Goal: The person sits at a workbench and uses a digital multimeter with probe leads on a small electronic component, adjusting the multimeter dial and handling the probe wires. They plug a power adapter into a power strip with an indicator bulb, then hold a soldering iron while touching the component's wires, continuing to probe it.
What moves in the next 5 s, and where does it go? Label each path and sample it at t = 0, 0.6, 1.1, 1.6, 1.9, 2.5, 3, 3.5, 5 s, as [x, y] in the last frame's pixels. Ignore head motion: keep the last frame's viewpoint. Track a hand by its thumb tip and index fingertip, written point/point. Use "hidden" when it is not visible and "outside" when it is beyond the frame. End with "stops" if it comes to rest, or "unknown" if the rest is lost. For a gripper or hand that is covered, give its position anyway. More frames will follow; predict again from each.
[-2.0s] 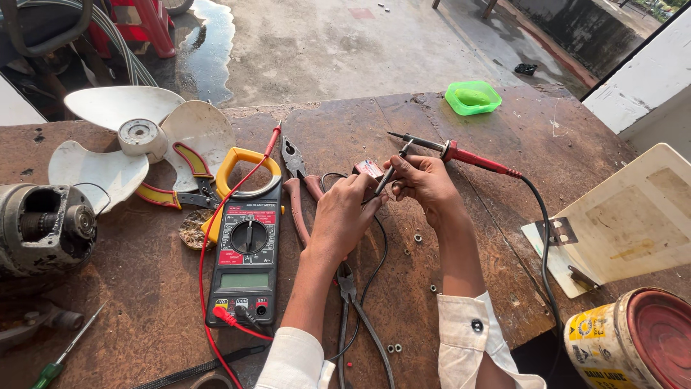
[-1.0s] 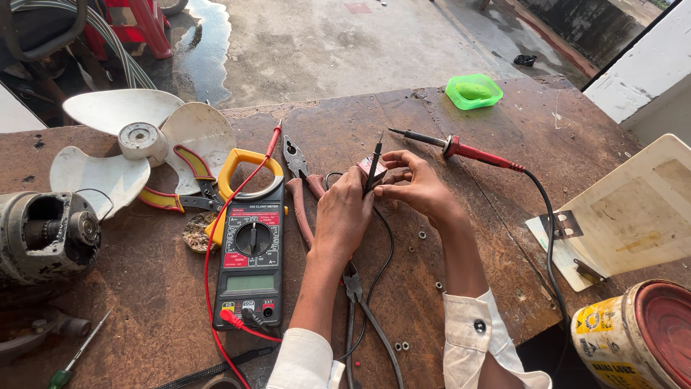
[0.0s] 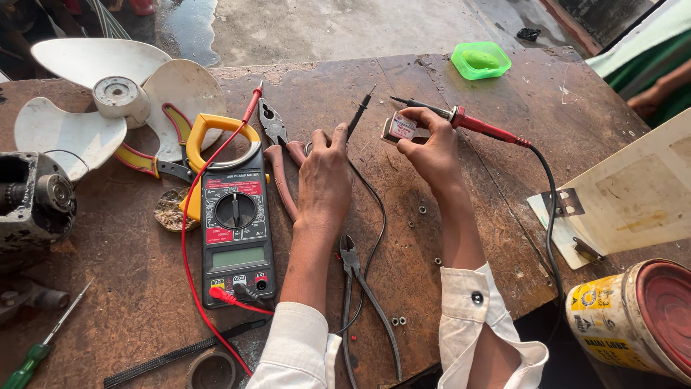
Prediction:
black multimeter test probe: [356, 117] [351, 133] [349, 136] [347, 136] [344, 138] [337, 133] [348, 131] [349, 135] [351, 128]
small black capacitor with red and white label: [401, 130] [399, 141] [394, 142] [393, 140] [391, 140] [384, 137] [386, 138] [390, 143] [386, 139]
left hand: [334, 160]/[340, 125] [323, 166]/[330, 148] [322, 166]/[329, 146] [320, 163]/[329, 145] [319, 164]/[326, 149] [338, 143]/[320, 147] [340, 160]/[336, 140] [339, 162]/[334, 143] [339, 146]/[340, 134]
right hand: [401, 145]/[399, 118] [401, 154]/[399, 124] [397, 155]/[393, 121] [391, 157]/[392, 117] [386, 157]/[405, 103] [379, 153]/[390, 120] [382, 153]/[391, 120] [389, 158]/[394, 127] [383, 154]/[392, 122]

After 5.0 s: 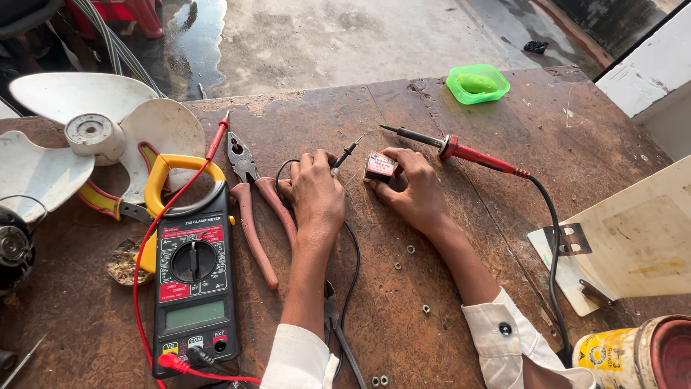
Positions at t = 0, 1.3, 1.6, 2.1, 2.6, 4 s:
black multimeter test probe: [343, 157] [341, 157] [341, 157] [344, 158] [344, 159] [327, 140]
left hand: [331, 176]/[331, 162] [330, 174]/[330, 161] [329, 174]/[330, 162] [333, 176]/[334, 163] [334, 175]/[333, 164] [321, 159]/[320, 151]
right hand: [376, 184]/[385, 151] [372, 182]/[384, 150] [372, 178]/[388, 149] [469, 169]/[491, 141] [461, 160]/[468, 143] [458, 159]/[470, 144]

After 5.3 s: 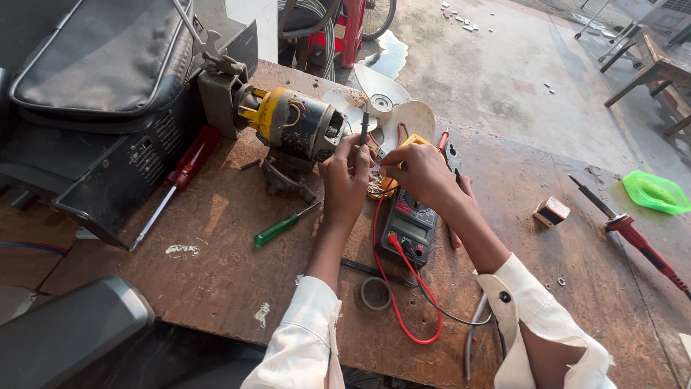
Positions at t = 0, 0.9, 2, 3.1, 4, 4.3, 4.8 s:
black multimeter test probe: [364, 132] [392, 126] [499, 192] [493, 200] [494, 200] [493, 199] [496, 194]
small round tin of soldering flux: [377, 186] [509, 139] [555, 203] [524, 202] [521, 203] [520, 204] [511, 206]
left hand: [365, 147]/[368, 140] [387, 147]/[398, 144] [490, 196]/[488, 192] [489, 201]/[486, 198] [490, 200]/[486, 198] [486, 199]/[483, 196] [488, 195]/[485, 193]
right hand: [386, 170]/[382, 160] [492, 150]/[501, 137] [529, 220]/[561, 188] [504, 217]/[535, 186] [503, 218]/[534, 186] [505, 215]/[535, 187] [498, 215]/[533, 184]

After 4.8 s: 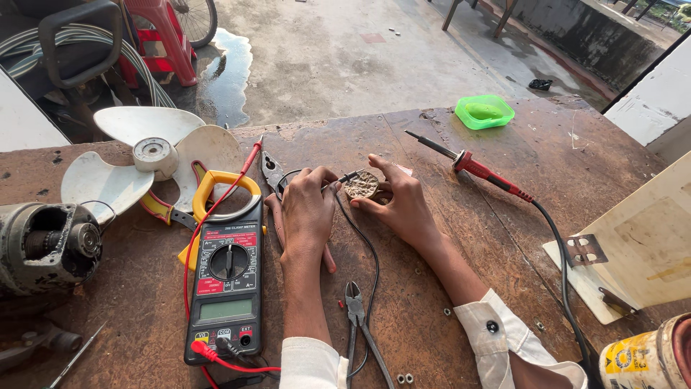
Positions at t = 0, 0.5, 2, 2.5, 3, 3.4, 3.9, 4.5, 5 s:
black multimeter test probe: [342, 179] [350, 166] [359, 163] stops
small black capacitor with red and white label: [405, 171] [397, 178] stops
red-handled soldering iron: [469, 163] [469, 163] [452, 164] [453, 147] [443, 160] [450, 159] [452, 160] stops
left hand: [335, 184]/[332, 183] [345, 168]/[340, 169] [354, 165]/[348, 166] stops
right hand: [353, 201]/[370, 153] [385, 183]/[399, 159] [458, 174]/[467, 163] [456, 160]/[468, 152] [450, 174]/[462, 161] [456, 173]/[461, 157] [462, 172]/[464, 157] [465, 169]/[467, 152] [464, 169]/[462, 163]

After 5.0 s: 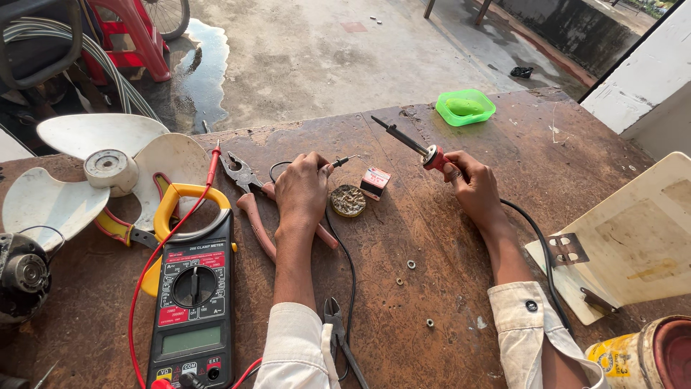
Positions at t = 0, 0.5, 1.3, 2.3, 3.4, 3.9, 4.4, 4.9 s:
red-handled soldering iron: [436, 159] [434, 171] [435, 174] stops
right hand: [445, 166]/[443, 160] [443, 179]/[442, 167] stops

